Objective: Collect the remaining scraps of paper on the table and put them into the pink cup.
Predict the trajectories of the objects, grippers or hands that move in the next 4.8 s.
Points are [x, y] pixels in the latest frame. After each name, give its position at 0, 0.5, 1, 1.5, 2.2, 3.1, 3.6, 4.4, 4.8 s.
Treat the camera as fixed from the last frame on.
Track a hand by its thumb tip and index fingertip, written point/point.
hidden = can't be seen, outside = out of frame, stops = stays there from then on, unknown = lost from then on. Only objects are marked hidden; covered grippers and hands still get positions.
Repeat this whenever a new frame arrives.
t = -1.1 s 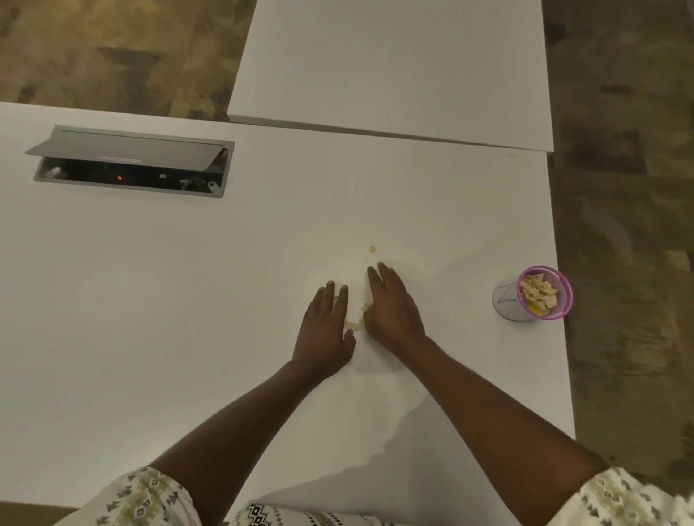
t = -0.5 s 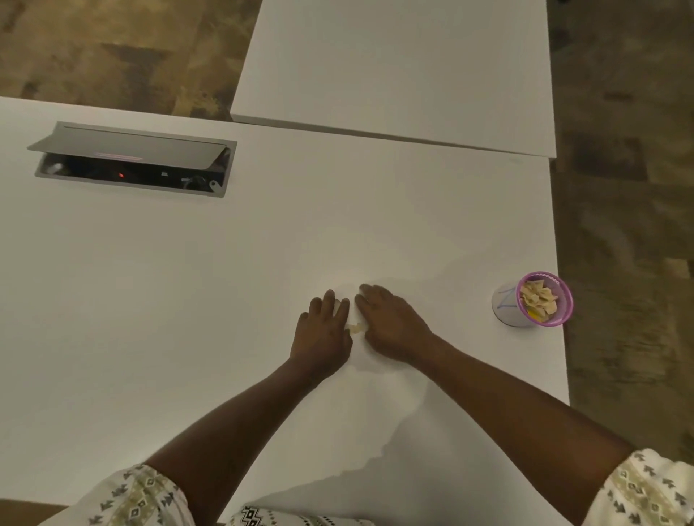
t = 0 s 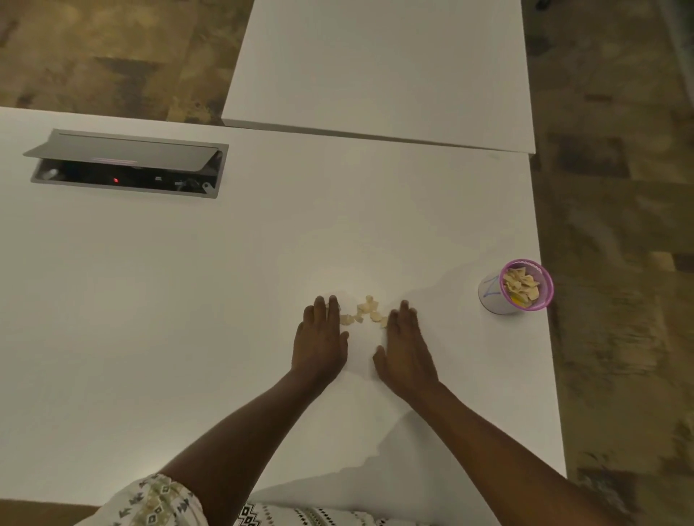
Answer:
bunch of tan paper scraps: [347, 320] [346, 337] [345, 354] [456, 308] [541, 290] hidden hidden hidden hidden
bunch of tan paper scraps: [376, 316] [377, 332] [377, 350] [522, 299] [560, 294] hidden hidden hidden hidden
small tan paper scraps: hidden hidden [376, 320] [376, 320] [376, 320] [376, 320] [380, 329] [386, 343] [388, 345]
left hand: [345, 333]/[330, 298] [338, 329]/[340, 315] [331, 351]/[335, 354] [440, 304]/[448, 304] [535, 284]/[542, 273] [335, 359]/[340, 354] [351, 361]/[365, 330] [357, 333]/[354, 338] [351, 341]/[342, 349]
right hand: [380, 345]/[397, 308] [372, 336]/[356, 309] [388, 346]/[387, 350] [510, 307]/[507, 304] [570, 302]/[553, 279] [397, 359]/[390, 340] [383, 346]/[374, 332] [397, 336]/[392, 339] [400, 346]/[393, 335]

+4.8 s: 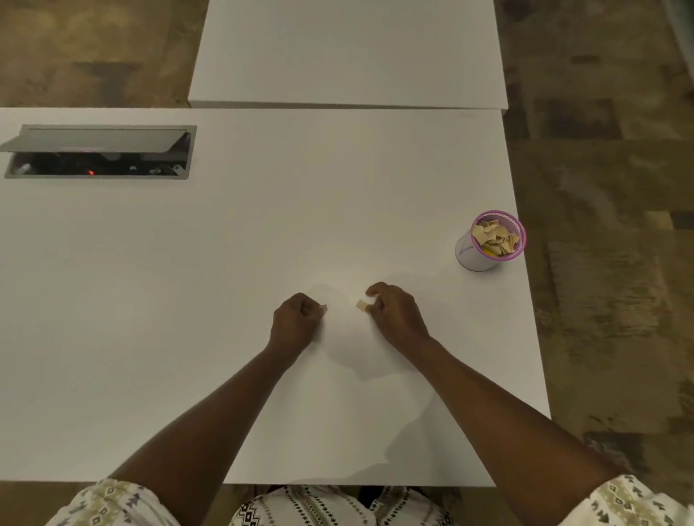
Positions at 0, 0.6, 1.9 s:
small tan paper scraps: [323, 308] [346, 307] hidden
small tan paper scraps: [362, 306] [388, 290] [505, 234]
left hand: [326, 305]/[317, 314] [349, 303]/[341, 311] [399, 282]/[406, 277]
right hand: [376, 307]/[368, 297] [396, 291]/[390, 291] [471, 269]/[480, 238]

